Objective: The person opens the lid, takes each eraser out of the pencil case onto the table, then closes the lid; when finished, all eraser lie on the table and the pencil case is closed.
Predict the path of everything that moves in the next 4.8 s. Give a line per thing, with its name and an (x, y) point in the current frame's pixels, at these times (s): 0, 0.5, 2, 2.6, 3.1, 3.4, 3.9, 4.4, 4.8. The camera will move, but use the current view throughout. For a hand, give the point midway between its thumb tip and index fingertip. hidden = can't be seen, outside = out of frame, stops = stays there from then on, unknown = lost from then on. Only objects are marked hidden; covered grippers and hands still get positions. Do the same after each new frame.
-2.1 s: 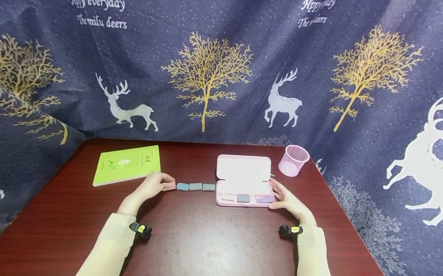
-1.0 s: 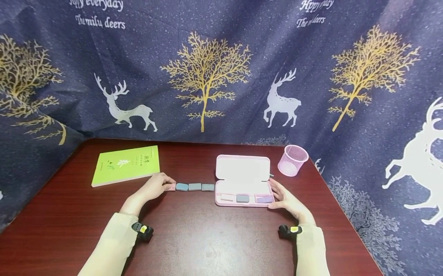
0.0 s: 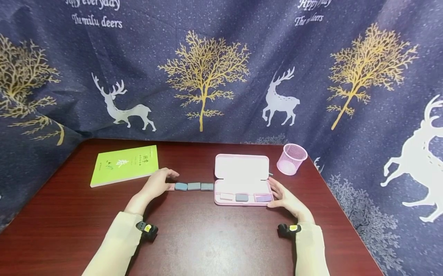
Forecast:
purple eraser: (263, 199) (263, 199) (267, 198) (267, 198) (267, 199) (267, 199) (267, 198) (266, 195) (252, 191)
left hand: (175, 181) (195, 178) (264, 200) (265, 200) (263, 196) (264, 198) (265, 197) (267, 193) (252, 191)

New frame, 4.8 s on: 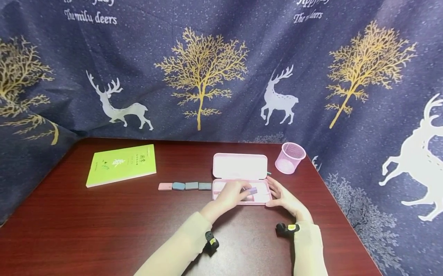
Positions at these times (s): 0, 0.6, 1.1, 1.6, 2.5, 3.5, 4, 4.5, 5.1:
purple eraser: (251, 191) (217, 186) (203, 192) (203, 196) stops
left hand: (251, 190) (218, 186) (203, 191) (204, 195) (204, 199) (204, 198) (205, 195) (222, 187) (241, 197)

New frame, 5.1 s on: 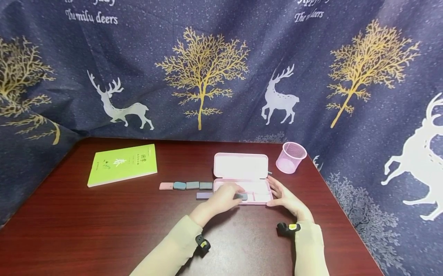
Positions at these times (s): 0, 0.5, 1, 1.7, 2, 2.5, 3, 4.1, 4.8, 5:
gray eraser: (242, 196) (243, 198) (243, 197) (243, 199) (244, 198) (244, 198) (245, 198) (243, 197) (228, 191) (219, 190)
left hand: (242, 197) (245, 201) (245, 201) (245, 203) (245, 203) (245, 197) (244, 196) (245, 197) (230, 191) (222, 190)

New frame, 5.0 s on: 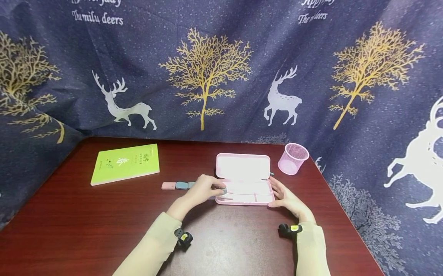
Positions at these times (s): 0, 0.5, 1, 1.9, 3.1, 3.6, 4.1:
gray eraser: (221, 190) (199, 190) (191, 195) (192, 196) hidden (191, 196) (191, 196)
left hand: (224, 190) (203, 187) (194, 192) (194, 196) (218, 190) (229, 194) (229, 197)

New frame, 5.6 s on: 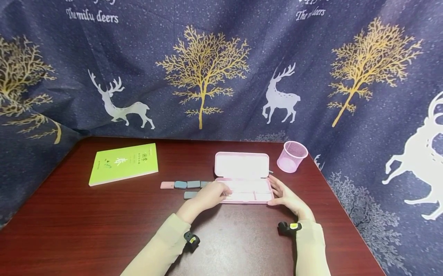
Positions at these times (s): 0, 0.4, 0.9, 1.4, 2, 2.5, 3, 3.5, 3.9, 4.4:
white eraser: (228, 195) (227, 195) (227, 194) (227, 194) (209, 186) (185, 188) (177, 195) stops
left hand: (228, 195) (227, 196) (227, 196) (228, 193) (210, 185) (185, 186) (178, 194) stops

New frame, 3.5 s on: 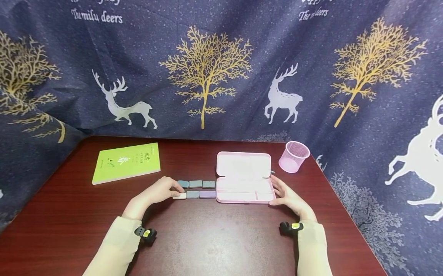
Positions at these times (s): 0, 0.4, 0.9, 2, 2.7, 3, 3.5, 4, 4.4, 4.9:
pink pencil case: (244, 179) (244, 179) (244, 179) (244, 179) (244, 179) (245, 178) (246, 182) (246, 188) stops
left hand: (181, 195) (179, 194) (179, 193) (205, 163) (217, 159) (218, 159) (223, 166) (227, 181) (225, 183) (223, 186)

